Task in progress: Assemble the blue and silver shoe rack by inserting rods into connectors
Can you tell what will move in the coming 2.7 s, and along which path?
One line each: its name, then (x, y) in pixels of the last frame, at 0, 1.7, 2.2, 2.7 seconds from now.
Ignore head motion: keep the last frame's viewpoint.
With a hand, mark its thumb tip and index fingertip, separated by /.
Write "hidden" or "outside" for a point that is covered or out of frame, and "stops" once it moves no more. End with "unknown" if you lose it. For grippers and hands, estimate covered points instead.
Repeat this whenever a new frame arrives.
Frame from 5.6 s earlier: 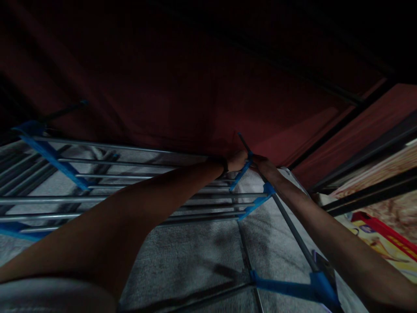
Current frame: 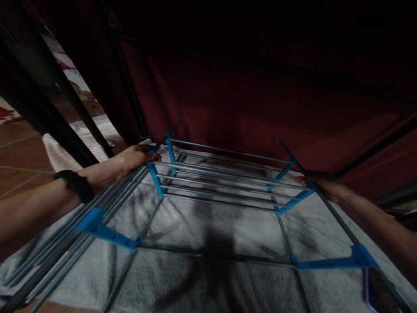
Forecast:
blue and silver shoe rack: (220, 202) (224, 204) (226, 209) (229, 208)
left hand: (164, 158)/(163, 153) (156, 160)/(157, 164) (129, 185)/(140, 184) (133, 183)/(143, 183)
right hand: (301, 179)/(300, 176) (324, 197)/(318, 194) (346, 221)/(331, 218) (346, 227)/(332, 224)

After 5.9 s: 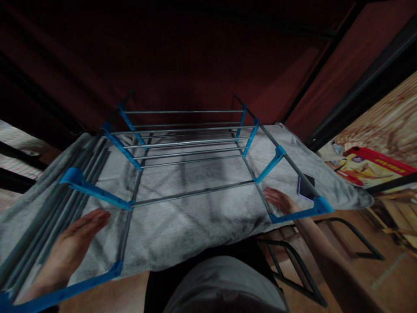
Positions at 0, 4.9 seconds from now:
left hand: (100, 217)/(104, 212) (171, 261)/(173, 259)
right hand: (271, 191)/(267, 190) (296, 231)/(296, 230)

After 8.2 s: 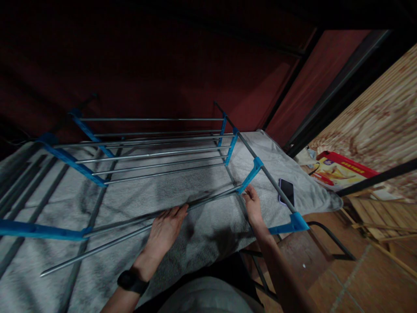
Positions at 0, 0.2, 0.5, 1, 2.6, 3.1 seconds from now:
blue and silver shoe rack: (169, 178) (170, 178) (170, 178) (170, 177) (161, 189) (161, 189)
silver metal rod: (156, 225) (157, 225) (157, 224) (155, 220) (171, 207) (170, 207)
right hand: (244, 194)/(244, 184) (244, 194)/(244, 184) (243, 195)/(244, 185) (243, 195)/(243, 184) (173, 206)/(159, 207) (154, 213)/(138, 212)

